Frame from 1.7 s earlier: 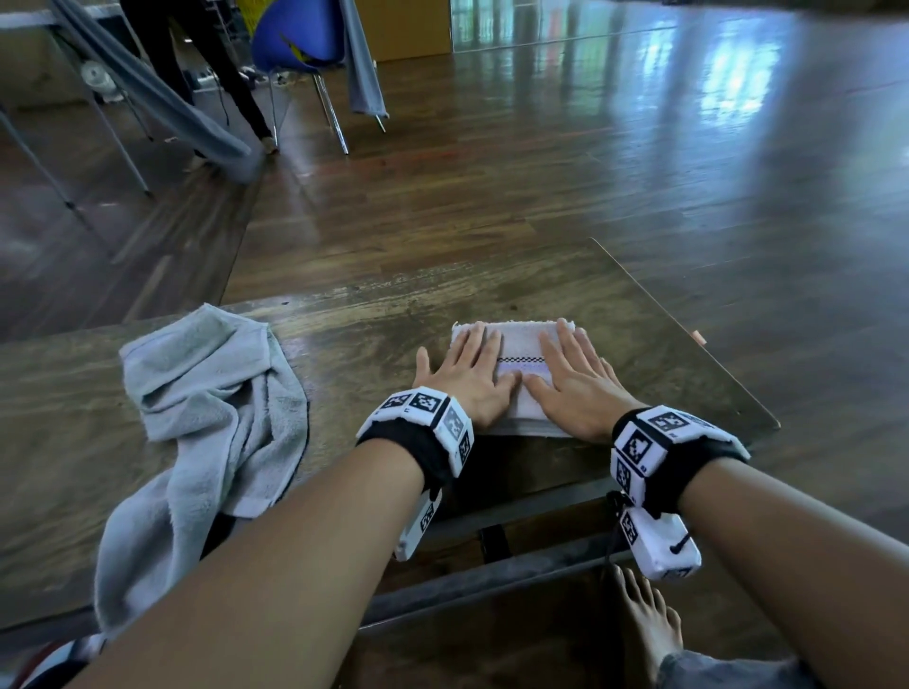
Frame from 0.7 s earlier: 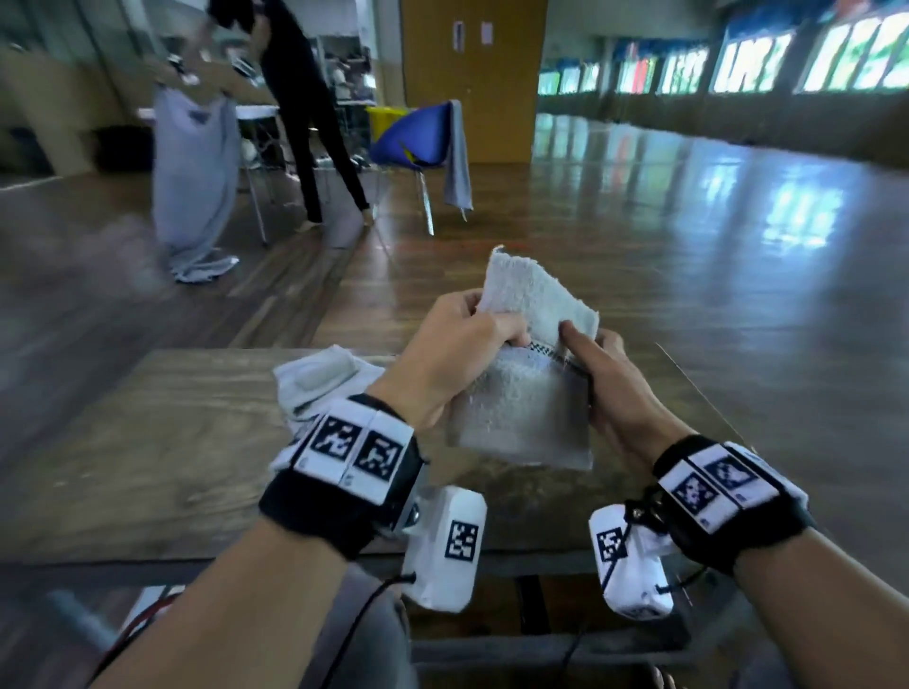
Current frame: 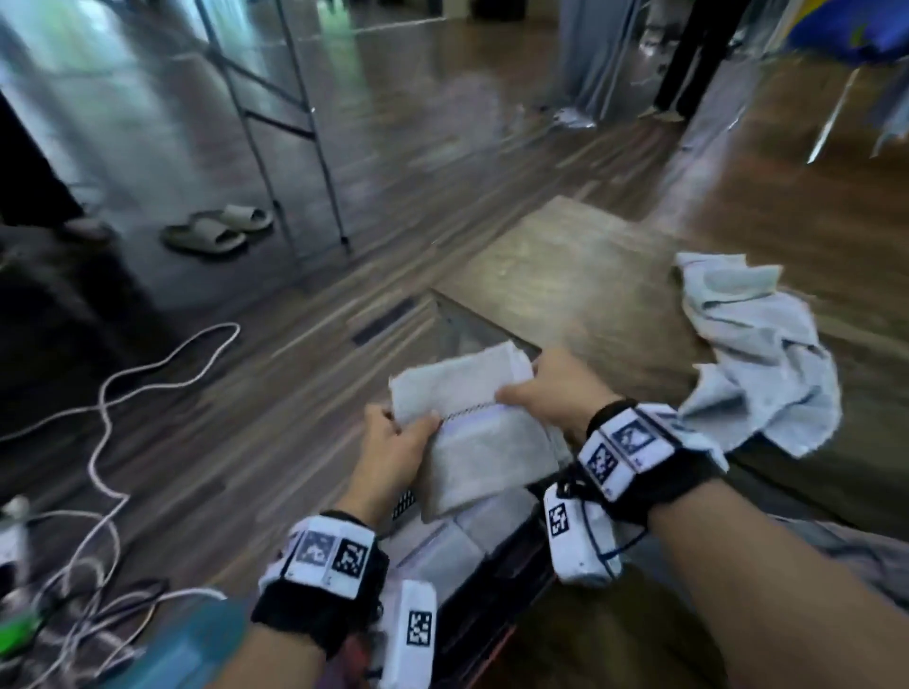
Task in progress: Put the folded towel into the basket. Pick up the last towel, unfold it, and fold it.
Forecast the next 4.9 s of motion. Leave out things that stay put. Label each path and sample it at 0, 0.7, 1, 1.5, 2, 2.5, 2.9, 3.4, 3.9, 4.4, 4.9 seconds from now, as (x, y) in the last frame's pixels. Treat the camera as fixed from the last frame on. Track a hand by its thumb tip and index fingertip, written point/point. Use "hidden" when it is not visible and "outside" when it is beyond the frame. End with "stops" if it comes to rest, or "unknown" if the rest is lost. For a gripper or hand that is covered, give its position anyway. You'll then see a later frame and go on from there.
white towel with checkered stripe: (473, 423) (475, 482) (481, 482) (508, 486) hidden hidden hidden hidden hidden hidden hidden
light grey towel with checkered stripe: (757, 352) (757, 352) (757, 352) (757, 352) (781, 349) outside outside outside outside outside outside
left hand: (435, 411)/(406, 411) (466, 499)/(468, 494) (463, 500)/(464, 494) (495, 416)/(504, 441) (782, 408)/(748, 392) outside outside outside outside outside outside
right hand: (492, 393)/(516, 395) (497, 464)/(504, 452) (503, 494)/(507, 476) (506, 403)/(527, 421) outside/(896, 330) outside outside outside outside outside outside

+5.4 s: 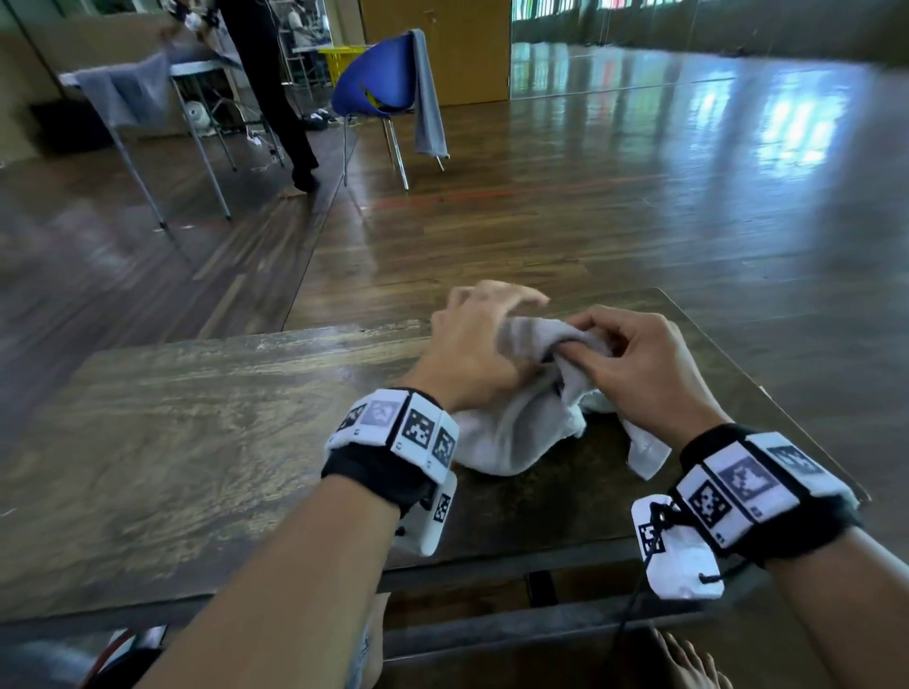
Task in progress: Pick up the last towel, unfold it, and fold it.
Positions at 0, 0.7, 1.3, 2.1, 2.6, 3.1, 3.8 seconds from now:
light grey towel with checkered stripe: (540, 398) (552, 371) (565, 420) (545, 501) (506, 219) (488, 267) (492, 300)
left hand: (537, 364)/(544, 314) (495, 301)/(468, 312) (534, 368)/(522, 390) (520, 473)/(506, 463) (405, 228)/(410, 216) (405, 242)/(412, 232) (392, 307)/(392, 311)
right hand: (557, 346)/(556, 347) (649, 270)/(654, 263) (645, 398)/(653, 418) (585, 455)/(588, 463) (600, 211)/(600, 201) (589, 227)/(589, 212) (616, 284)/(611, 279)

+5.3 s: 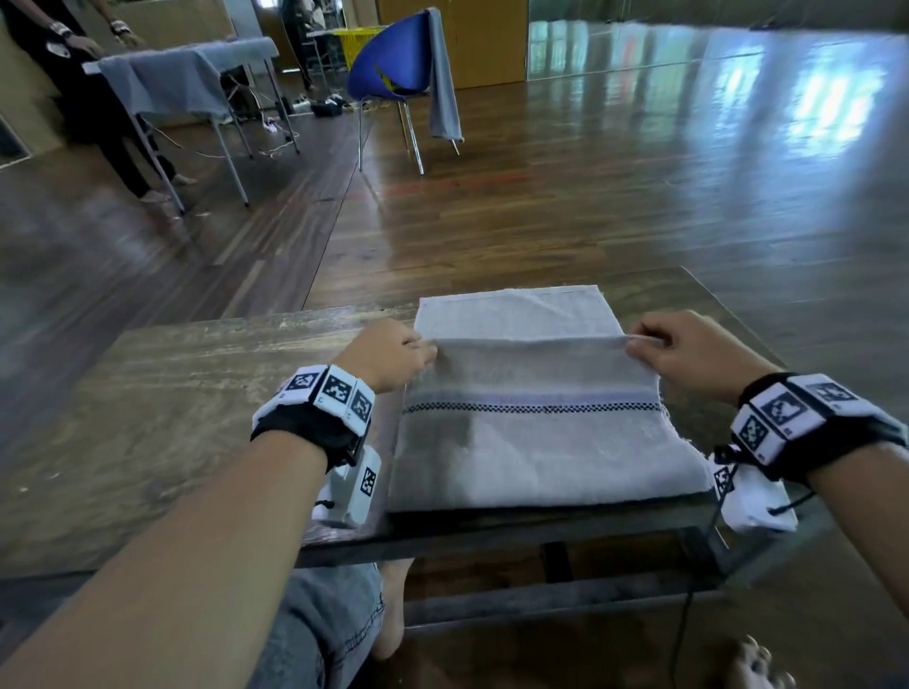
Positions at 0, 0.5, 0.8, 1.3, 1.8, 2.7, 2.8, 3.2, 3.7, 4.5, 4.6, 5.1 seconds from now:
light grey towel with checkered stripe: (537, 409) (541, 444) (538, 438) (529, 430) (531, 435) (520, 427) (522, 427) (530, 380) (532, 275) (548, 412) (548, 413) (545, 387)
left hand: (433, 349)/(404, 363) (426, 384)/(412, 395) (435, 376)/(415, 392) (418, 359)/(400, 370) (420, 375)/(415, 378) (395, 370)/(397, 368) (396, 366)/(399, 359) (398, 291)/(408, 291) (391, 275)/(396, 270) (429, 362)/(427, 371) (435, 361)/(433, 369) (435, 336)/(437, 342)
right hand: (626, 344)/(635, 358) (629, 377)/(649, 391) (601, 361)/(610, 373) (604, 340)/(614, 349) (594, 365)/(605, 361) (601, 327)/(603, 328) (608, 330)/(607, 321) (631, 280)/(636, 285) (660, 301)/(670, 297) (641, 360)/(664, 366) (641, 367)/(664, 370) (647, 336)/(650, 337)

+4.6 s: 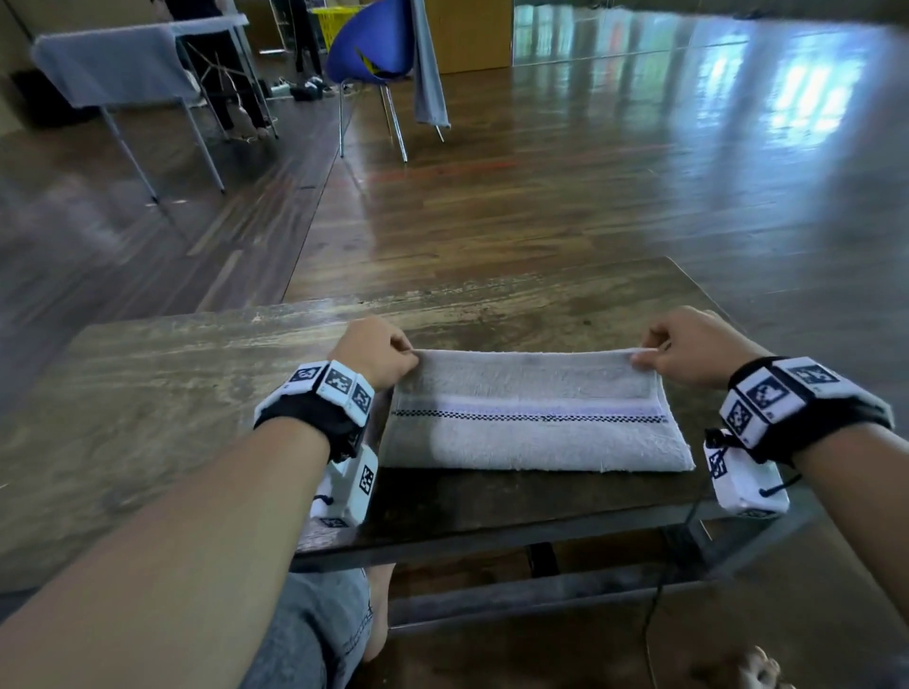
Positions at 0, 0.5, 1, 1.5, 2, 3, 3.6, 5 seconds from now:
light grey towel with checkered stripe: (533, 409) (530, 383) (514, 354) (513, 355) (516, 357) (519, 395) (519, 395) (527, 368)
left hand: (415, 357)/(413, 365) (414, 331)/(417, 337) (392, 363)/(402, 352) (404, 378)/(374, 377) (402, 373)/(387, 376) (510, 414)/(503, 358) (472, 427)/(438, 349) (440, 391)/(481, 357)
right hand: (627, 362)/(650, 364) (633, 329)/(636, 330) (642, 382)/(640, 371) (628, 367)/(664, 388) (636, 367)/(647, 365) (515, 423)/(514, 362) (550, 429)/(574, 346) (598, 413)/(555, 370)

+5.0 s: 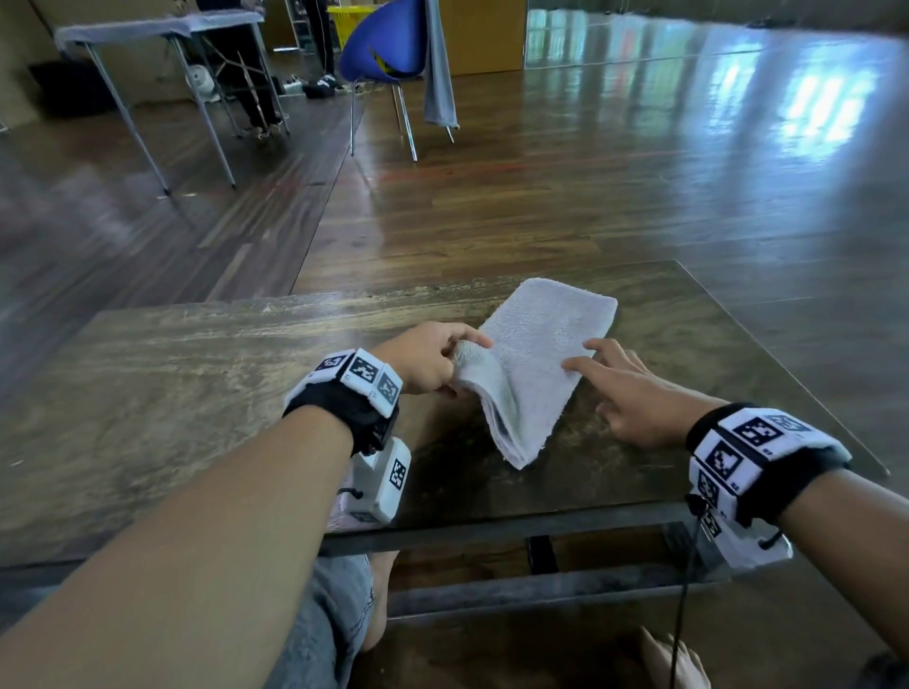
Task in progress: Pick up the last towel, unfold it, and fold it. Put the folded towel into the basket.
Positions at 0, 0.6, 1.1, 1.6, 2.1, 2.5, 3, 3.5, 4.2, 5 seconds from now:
light grey towel with checkered stripe: (534, 364) (539, 347) (517, 395) (511, 387) (511, 385) (527, 380) (530, 380) (494, 320) outside outside
left hand: (448, 383)/(489, 351) (511, 306)/(464, 336) (481, 371)/(461, 381) (460, 343)/(434, 360) (458, 337)/(433, 349) (520, 377)/(508, 344) (514, 372)/(462, 351) (493, 311)/(491, 290) outside outside
right hand: (604, 410)/(562, 366) (549, 383)/(551, 368) (551, 362)/(560, 363) (535, 342)/(550, 349) (556, 368)/(574, 369) (537, 366)/(544, 346) (525, 394)/(542, 345) (528, 279)/(564, 281) outside outside

